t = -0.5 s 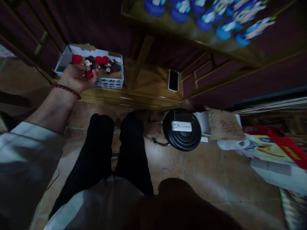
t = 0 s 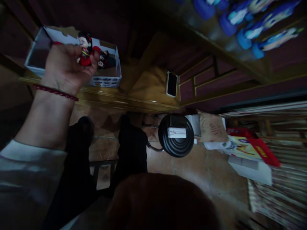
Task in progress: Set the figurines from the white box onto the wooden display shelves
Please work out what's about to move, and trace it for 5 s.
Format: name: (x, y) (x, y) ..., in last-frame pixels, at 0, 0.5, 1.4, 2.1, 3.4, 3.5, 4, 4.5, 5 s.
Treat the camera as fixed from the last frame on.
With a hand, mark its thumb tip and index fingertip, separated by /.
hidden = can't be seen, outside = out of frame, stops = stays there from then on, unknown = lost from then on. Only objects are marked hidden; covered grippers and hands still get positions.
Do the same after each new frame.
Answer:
black-haired figurine in red on a red base: (85, 49) (85, 46) (95, 54) (99, 54) (99, 51) (97, 52) (100, 51) (98, 50) (96, 47)
left hand: (84, 57)/(87, 51) (81, 46)/(79, 39) (88, 49)/(88, 43) (93, 53)/(94, 46) (92, 51)/(96, 41) (92, 52)/(96, 41) (92, 51)/(97, 41) (88, 48)/(92, 37) (87, 46)/(90, 34)

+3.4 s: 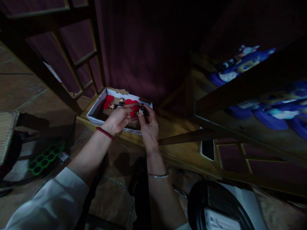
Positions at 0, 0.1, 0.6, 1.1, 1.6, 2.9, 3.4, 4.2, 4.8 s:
black-haired figurine in red on a red base: (139, 111) (138, 111) (140, 111) (139, 110) (139, 110) (139, 109) (138, 110) (138, 110) (144, 121)
left hand: (134, 111)/(139, 103) (134, 112)/(139, 104) (135, 111)/(140, 104) (132, 110)/(137, 101) (132, 109)/(137, 100) (131, 110)/(135, 104) (134, 110)/(137, 104) (134, 112)/(137, 107) (138, 121)/(141, 114)
right hand: (141, 114)/(144, 105) (141, 114)/(144, 105) (141, 113)/(145, 106) (142, 112)/(147, 108) (142, 112)/(147, 107) (141, 113)/(144, 106) (142, 113)/(144, 105) (140, 113)/(142, 104) (147, 122)/(149, 110)

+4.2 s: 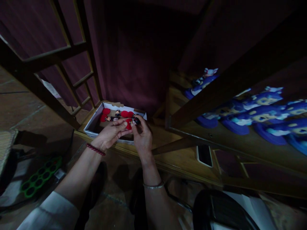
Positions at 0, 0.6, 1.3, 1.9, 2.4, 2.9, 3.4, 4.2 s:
black-haired figurine in red on a red base: (132, 122) (136, 132) hidden hidden hidden hidden hidden hidden
left hand: (128, 124)/(131, 119) (130, 133)/(133, 126) unknown
right hand: (134, 125)/(135, 116) (139, 133)/(140, 122) unknown

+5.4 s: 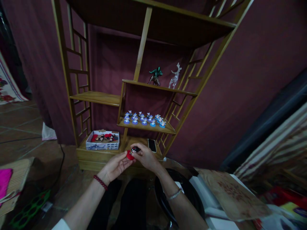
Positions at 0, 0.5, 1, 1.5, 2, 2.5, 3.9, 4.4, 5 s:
black-haired figurine in red on a red base: (132, 152) (135, 146) (135, 147) (134, 146) (130, 148) (121, 146) (111, 145) (112, 141) (109, 143)
left hand: (128, 153)/(130, 153) (131, 147)/(133, 148) (131, 148)/(133, 148) (131, 148)/(133, 147) (127, 150)/(129, 148) (119, 148)/(121, 146) (110, 146)/(111, 145) (109, 144)/(112, 142) (106, 149)/(111, 145)
right hand: (134, 153)/(131, 147) (136, 147)/(133, 142) (136, 148)/(134, 143) (135, 148)/(133, 143) (131, 149)/(127, 143) (122, 146)/(118, 140) (111, 145)/(107, 141) (112, 142)/(108, 137) (110, 145)/(104, 137)

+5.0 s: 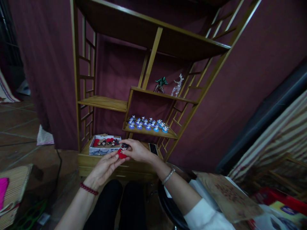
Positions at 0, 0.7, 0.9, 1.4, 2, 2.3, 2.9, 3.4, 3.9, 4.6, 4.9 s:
black-haired figurine in red on a red base: (123, 150) (118, 149) (115, 148) (103, 138) (97, 136) (94, 135) (103, 135) (112, 138) (113, 138) (109, 132) (105, 129)
left hand: (121, 156)/(125, 152) (113, 155)/(118, 151) (112, 153)/(116, 150) (100, 141)/(105, 139) (94, 139)/(98, 137) (92, 138)/(96, 136) (100, 139)/(103, 136) (109, 141)/(112, 138) (111, 141)/(113, 138) (107, 136)/(110, 132) (103, 132)/(106, 129)
right hand: (124, 152)/(118, 144) (118, 151)/(112, 143) (116, 150)/(110, 143) (104, 140)/(99, 134) (97, 136)/(92, 133) (95, 136)/(89, 132) (104, 137)/(99, 129) (112, 139)/(107, 132) (113, 139)/(108, 132) (111, 131)/(104, 124) (107, 130)/(102, 122)

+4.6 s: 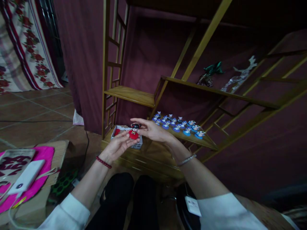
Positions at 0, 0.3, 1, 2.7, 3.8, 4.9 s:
black-haired figurine in red on a red base: (134, 131) (130, 127) (126, 112) (125, 89) (125, 84) (124, 84)
left hand: (132, 135)/(135, 132) (127, 130)/(131, 127) (123, 116)/(126, 112) (121, 92)/(123, 90) (118, 89)/(123, 87) (121, 90)/(123, 90)
right hand: (138, 132)/(130, 121) (133, 129)/(127, 118) (127, 115)/(126, 103) (124, 95)/(126, 86) (123, 88)/(126, 83) (123, 89)/(126, 84)

